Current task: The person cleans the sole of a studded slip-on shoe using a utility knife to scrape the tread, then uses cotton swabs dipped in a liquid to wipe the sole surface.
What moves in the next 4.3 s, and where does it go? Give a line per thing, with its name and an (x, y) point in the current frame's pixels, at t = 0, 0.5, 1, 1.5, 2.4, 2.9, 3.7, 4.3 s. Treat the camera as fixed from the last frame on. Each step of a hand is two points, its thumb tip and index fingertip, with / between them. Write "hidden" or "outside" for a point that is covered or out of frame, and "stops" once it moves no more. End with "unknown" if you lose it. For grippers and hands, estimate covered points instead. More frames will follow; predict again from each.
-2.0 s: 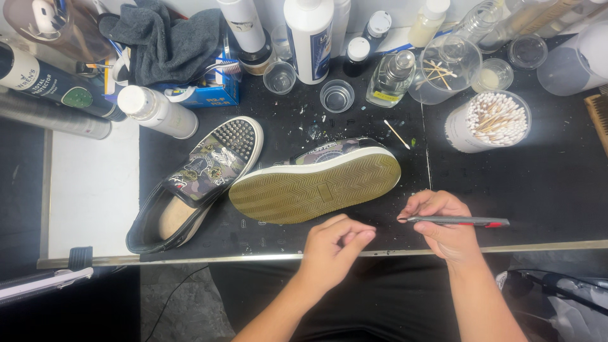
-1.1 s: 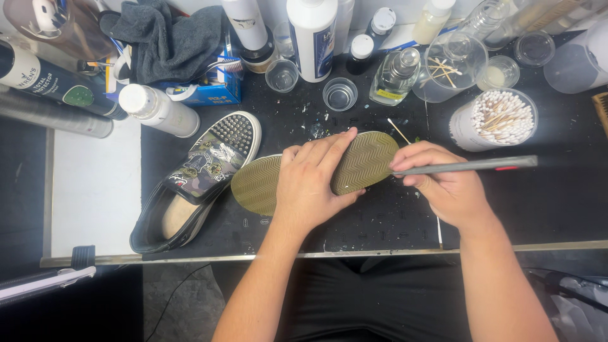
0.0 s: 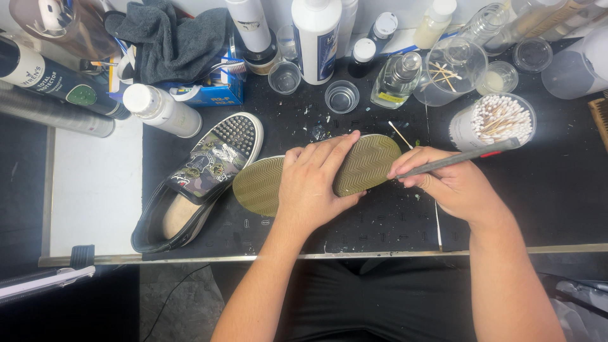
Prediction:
camouflage slip-on shoe with tan rubber sole: (317, 176) (318, 176) (317, 175) (317, 175) (317, 175) (318, 176) (314, 178) (299, 171)
gray and red utility knife: (458, 159) (457, 163) (457, 167) (461, 170) (456, 166) (463, 174) (464, 178) (359, 212)
dark gray cloth: (179, 42) (179, 42) (179, 42) (179, 42) (179, 42) (179, 42) (179, 42) (171, 23)
left hand: (361, 198)/(356, 131) (361, 198)/(356, 131) (360, 198)/(357, 130) (360, 198)/(357, 131) (360, 199)/(357, 131) (360, 199)/(357, 130) (319, 220)/(321, 208) (181, 74)/(134, 10)
right hand: (406, 179)/(399, 175) (400, 177)/(393, 171) (400, 182)/(394, 176) (401, 185)/(397, 177) (398, 185)/(394, 180) (404, 185)/(396, 177) (441, 173)/(432, 170) (340, 191)/(336, 175)

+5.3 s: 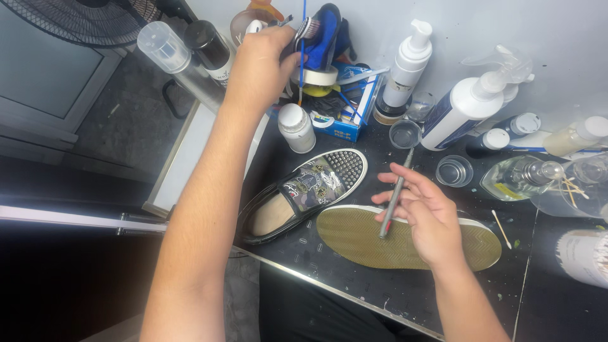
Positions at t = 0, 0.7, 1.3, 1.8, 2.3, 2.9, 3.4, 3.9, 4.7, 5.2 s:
camouflage slip-on shoe with tan rubber sole: (407, 237) (407, 237) (406, 238) (405, 237) (407, 237) (414, 236) (438, 253) (419, 250) (414, 245) (408, 244)
gray and red utility knife: (396, 195) (400, 180) (381, 158) (344, 91) (342, 112) (350, 115) stops
dark gray cloth: (289, 52) (325, 62) (346, 80) stops
wooden cotton swab: (502, 229) (502, 229) (502, 229) (502, 229) (502, 229) (502, 229) (502, 229) (512, 245) outside hidden
left hand: (298, 58)/(293, 37) (325, 78)/(332, 69) (384, 245)/(381, 219) (383, 246)/(382, 224) (384, 244)/(383, 223) (395, 247)/(396, 222) (444, 293)/(466, 236) (454, 293)/(459, 236) (451, 288)/(453, 231) (447, 285)/(449, 230)
right hand: (404, 198)/(393, 166) (404, 187)/(402, 155) (375, 171)/(378, 143) (341, 90)/(349, 83) (350, 118)/(353, 107) (501, 262)/(520, 232) (515, 301)/(528, 291) (526, 267)/(535, 258) outside outside

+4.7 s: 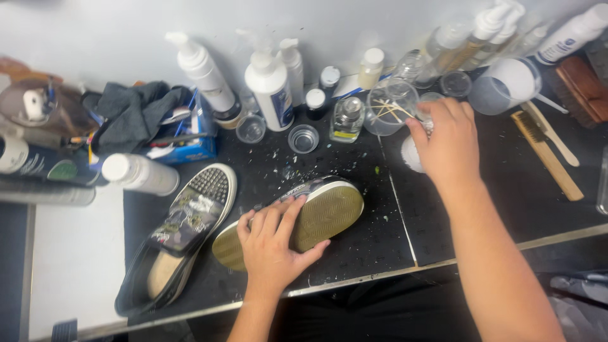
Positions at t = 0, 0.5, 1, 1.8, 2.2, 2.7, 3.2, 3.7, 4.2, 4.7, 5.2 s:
bunch of wooden cotton swabs: hidden hidden hidden hidden (433, 146) (431, 174) (384, 191) (380, 200) stops
wooden cotton swab: hidden hidden hidden hidden hidden hidden hidden (392, 168) (329, 143) (309, 152) (336, 216)
right hand: (411, 121)/(420, 109) (427, 152)/(416, 136) (411, 162)/(401, 144) (412, 156)/(408, 146) (447, 146)/(446, 136) (457, 176)/(459, 167) (401, 196)/(405, 189) (407, 177)/(412, 175) (337, 145)/(337, 139) (312, 153)/(315, 147) (345, 226)/(350, 222)

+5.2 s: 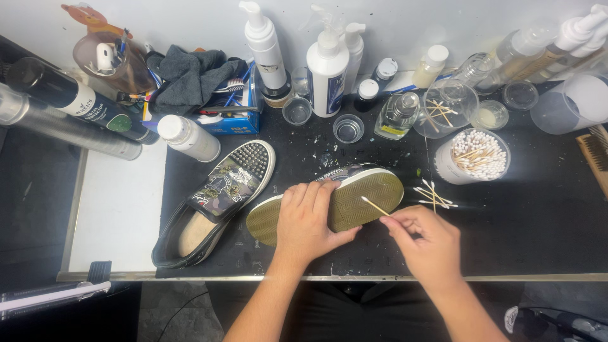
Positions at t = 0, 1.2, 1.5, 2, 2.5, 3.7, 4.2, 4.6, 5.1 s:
wooden cotton swab: (377, 207) (388, 198) (383, 202) (393, 180) (395, 175) hidden hidden hidden hidden
wooden cotton swab: hidden hidden hidden hidden hidden hidden (443, 94) (436, 89) (428, 90)
right hand: (386, 219)/(392, 215) (382, 204)/(384, 193) (386, 209)/(386, 197) (392, 185)/(395, 179) (396, 178)/(398, 169) (440, 195)/(440, 192) (443, 106)/(443, 101) (409, 99)/(426, 77) (404, 103)/(413, 84)

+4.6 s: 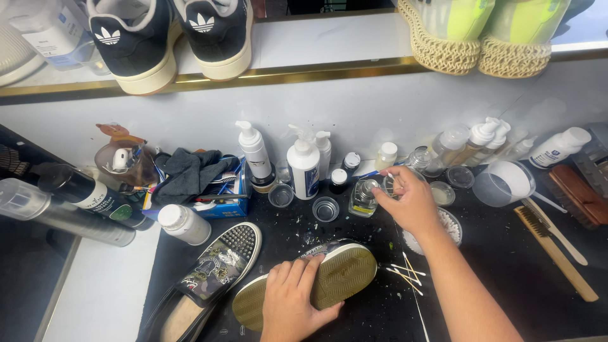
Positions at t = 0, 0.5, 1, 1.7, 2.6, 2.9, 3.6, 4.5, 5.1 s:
right hand: (373, 191)/(384, 174) (370, 194)/(376, 179) (369, 195)/(376, 183) stops

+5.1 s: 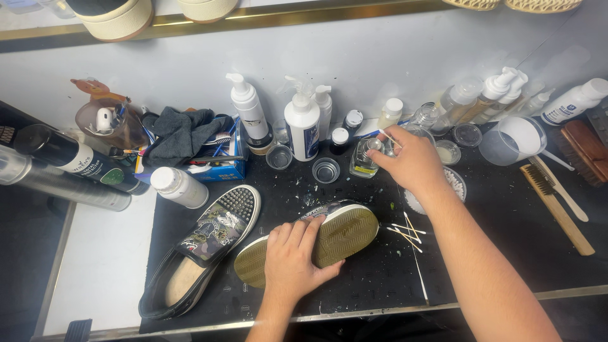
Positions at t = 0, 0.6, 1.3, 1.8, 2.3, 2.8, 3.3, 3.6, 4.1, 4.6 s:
wooden cotton swab: (389, 139) (393, 146) (391, 148) (393, 220) (378, 229) (385, 224) (378, 224) (377, 223) (376, 225) (371, 222)
right hand: (369, 155)/(383, 142) (396, 155)/(404, 146) (392, 152)/(398, 150) (398, 222)/(394, 217) (378, 237)/(380, 228) (384, 227)/(382, 221) (379, 224)/(375, 218) (378, 224)/(375, 219) (381, 224)/(374, 219) (378, 222)/(370, 217)

